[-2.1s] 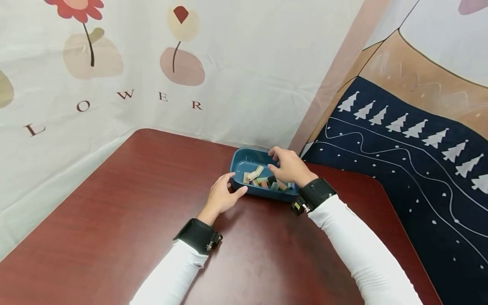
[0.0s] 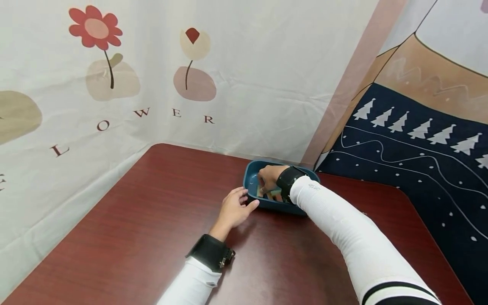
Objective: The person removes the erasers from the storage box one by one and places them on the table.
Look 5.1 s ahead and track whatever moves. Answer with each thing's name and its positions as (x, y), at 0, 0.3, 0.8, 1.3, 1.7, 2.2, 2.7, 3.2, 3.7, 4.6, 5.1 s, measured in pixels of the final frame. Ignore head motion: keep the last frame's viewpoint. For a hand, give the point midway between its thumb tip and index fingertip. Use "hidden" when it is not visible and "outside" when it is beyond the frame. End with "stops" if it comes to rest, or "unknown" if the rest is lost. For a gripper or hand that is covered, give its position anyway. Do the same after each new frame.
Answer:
cream rectangular eraser: (264, 191) (263, 190) (264, 187) (267, 183) (267, 193) (262, 214) (257, 228) (254, 236) stops
right hand: (262, 192) (262, 193) (262, 190) (264, 190) (263, 199) (258, 219) (254, 235) (251, 242) (250, 242) (254, 222) (266, 192)

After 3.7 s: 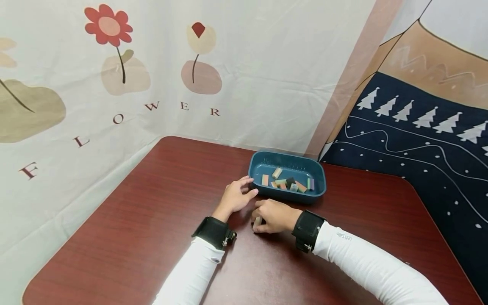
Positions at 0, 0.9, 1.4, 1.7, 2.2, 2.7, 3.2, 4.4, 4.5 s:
right hand: (254, 228) (258, 209) (270, 181) (273, 178) (271, 172) (267, 175) (266, 177) (265, 182) (264, 181)

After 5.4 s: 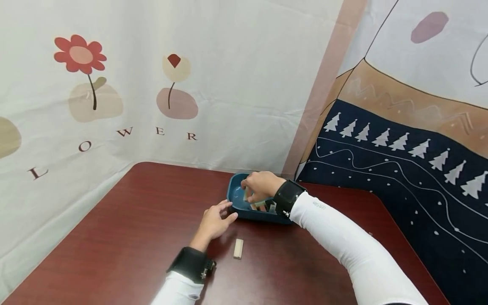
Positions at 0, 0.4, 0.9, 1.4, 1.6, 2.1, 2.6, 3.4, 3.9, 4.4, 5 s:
orange and green eraser: (249, 194) (249, 199) (249, 214) (248, 233) (249, 236) (249, 242) (249, 244) stops
right hand: (245, 197) (246, 204) (248, 217) (249, 236) (248, 239) (250, 245) (249, 245) (248, 231) (251, 201) (256, 187) (256, 194)

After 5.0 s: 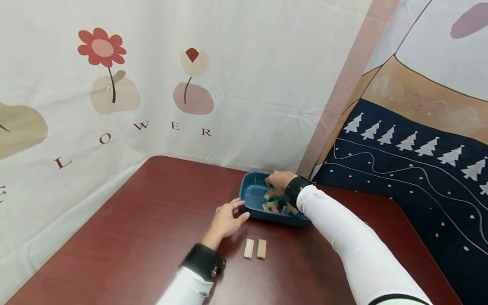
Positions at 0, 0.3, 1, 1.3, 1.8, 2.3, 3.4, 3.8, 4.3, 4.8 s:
beige and pale green eraser: (268, 195) (268, 194) (268, 194) (267, 192) (269, 185) (273, 186) (280, 215) (277, 232) (275, 244) (275, 247)
right hand: (269, 193) (266, 197) (265, 195) (265, 195) (268, 189) (271, 189) (277, 218) (276, 235) (274, 248) (272, 251)

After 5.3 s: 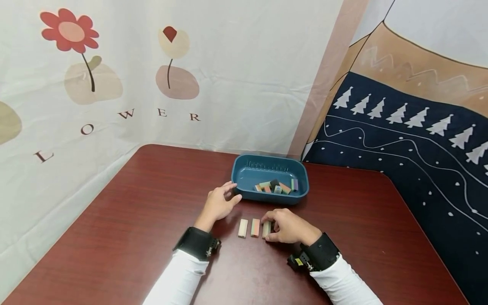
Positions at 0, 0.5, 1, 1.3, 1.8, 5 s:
right hand: (264, 232) (275, 203) (284, 174) (285, 172) (288, 176) (290, 181)

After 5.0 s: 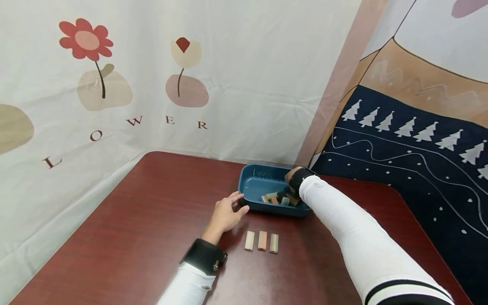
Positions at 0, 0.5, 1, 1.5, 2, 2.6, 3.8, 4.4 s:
purple and green eraser: hidden hidden (292, 185) (294, 191) (292, 205) (292, 223) (287, 239) (287, 239)
right hand: (298, 191) (297, 191) (292, 193) (291, 194) (290, 207) (289, 225) (283, 243) (284, 241)

